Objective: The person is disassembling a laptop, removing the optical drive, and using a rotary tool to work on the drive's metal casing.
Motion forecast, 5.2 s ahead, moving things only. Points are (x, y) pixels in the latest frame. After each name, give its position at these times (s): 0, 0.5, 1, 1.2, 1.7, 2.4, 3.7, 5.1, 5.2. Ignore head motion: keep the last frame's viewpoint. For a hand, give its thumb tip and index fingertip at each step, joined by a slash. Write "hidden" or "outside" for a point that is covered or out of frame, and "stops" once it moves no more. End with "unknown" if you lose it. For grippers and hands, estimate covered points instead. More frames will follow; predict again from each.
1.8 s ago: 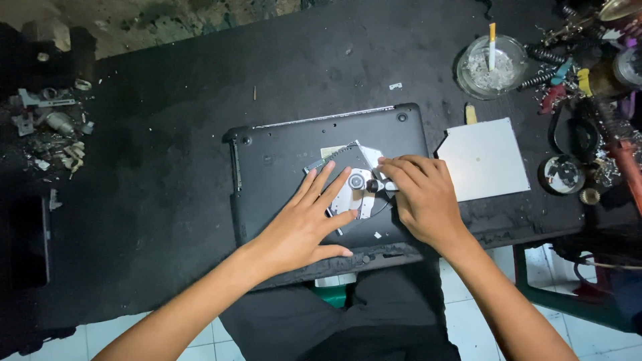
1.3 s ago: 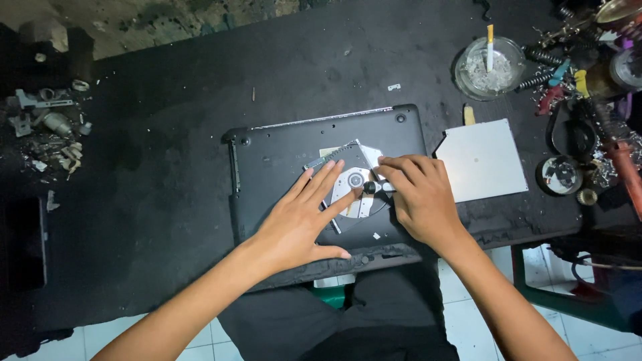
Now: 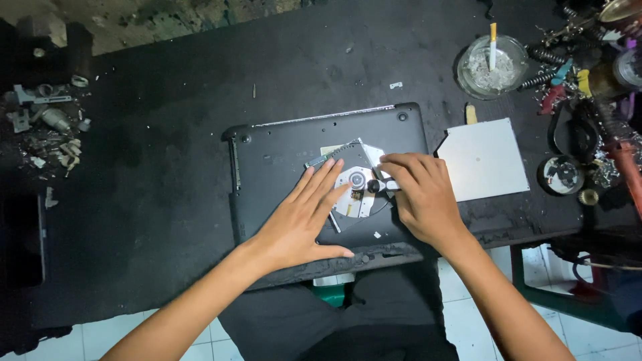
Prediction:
black and silver screwdriver: (388, 186) (378, 226) (383, 239) (381, 242) (382, 236) (381, 222) (376, 217) (393, 226) (386, 231)
left hand: (354, 256)/(354, 188) (354, 234)/(350, 179) (352, 231)/(349, 181) (352, 232)/(348, 182) (352, 232)/(350, 180) (352, 233)/(350, 182) (352, 234)/(350, 183) (351, 232)/(329, 210) (351, 231)/(330, 208)
right hand: (406, 182)/(380, 166) (375, 230)/(364, 203) (367, 268)/(362, 214) (363, 281)/(359, 217) (366, 273)/(360, 213) (360, 269)/(364, 216) (362, 245)/(368, 203) (393, 225)/(369, 201) (391, 233)/(357, 201)

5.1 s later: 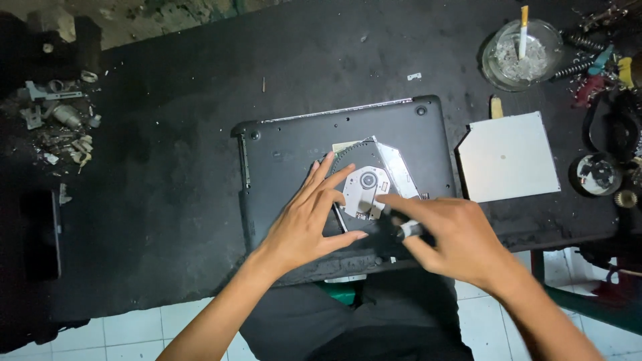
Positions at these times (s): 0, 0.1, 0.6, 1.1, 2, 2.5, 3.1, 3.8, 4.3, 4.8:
black and silver screwdriver: (409, 229) (401, 232) (390, 231) (389, 224) (393, 235) (394, 224) (391, 230) (391, 228) (392, 233) (389, 226)
right hand: (409, 228)/(384, 201) (406, 235)/(371, 201) (404, 226)/(365, 199) (409, 216)/(368, 196) (405, 235)/(375, 215) (411, 225)/(379, 206) stops

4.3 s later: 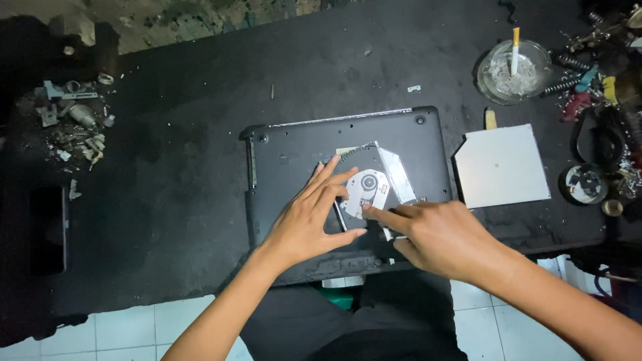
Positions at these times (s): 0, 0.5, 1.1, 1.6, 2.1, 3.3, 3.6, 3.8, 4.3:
black and silver screwdriver: (391, 234) (389, 227) (390, 230) (388, 239) (387, 232) (363, 317) (362, 316) (367, 316) (368, 314)
left hand: (359, 235)/(347, 203) (360, 234)/(346, 203) (359, 235)/(347, 204) (358, 235)/(346, 204) (357, 236)/(345, 204) (367, 235)/(367, 208) (367, 235)/(366, 213) (367, 235)/(370, 211) (366, 228)/(375, 193)
right hand: (403, 233)/(375, 209) (404, 232)/(375, 210) (406, 235)/(376, 213) (404, 241)/(372, 220) (402, 235)/(371, 213) (360, 324)/(345, 299) stops

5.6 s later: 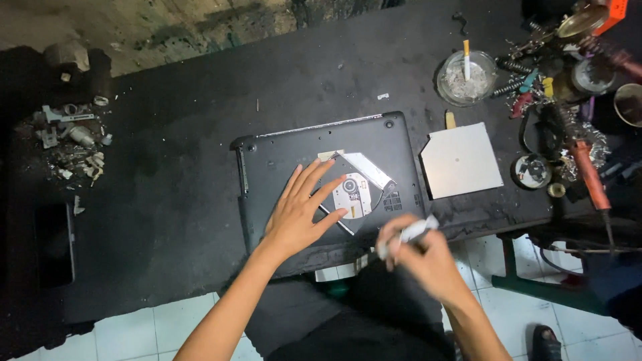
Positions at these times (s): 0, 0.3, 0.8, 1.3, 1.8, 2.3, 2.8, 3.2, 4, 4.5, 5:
black and silver screwdriver: (409, 234) (410, 177) (395, 178) (392, 179) (399, 175) stops
left hand: (346, 210)/(345, 177) (350, 213)/(351, 189) (348, 212)/(351, 190) (347, 211)/(351, 190) (348, 212)/(351, 184) (347, 212)/(350, 182) (346, 210)/(353, 182) (347, 213)/(346, 185) (346, 210)/(352, 180) stops
right hand: (388, 243)/(384, 243) (376, 178)/(391, 169) (366, 178)/(370, 175) (362, 178)/(366, 176) (370, 174)/(371, 175) (366, 179)/(370, 180) (361, 179)/(365, 179) (368, 175)/(369, 176) (361, 182)/(365, 180) stops

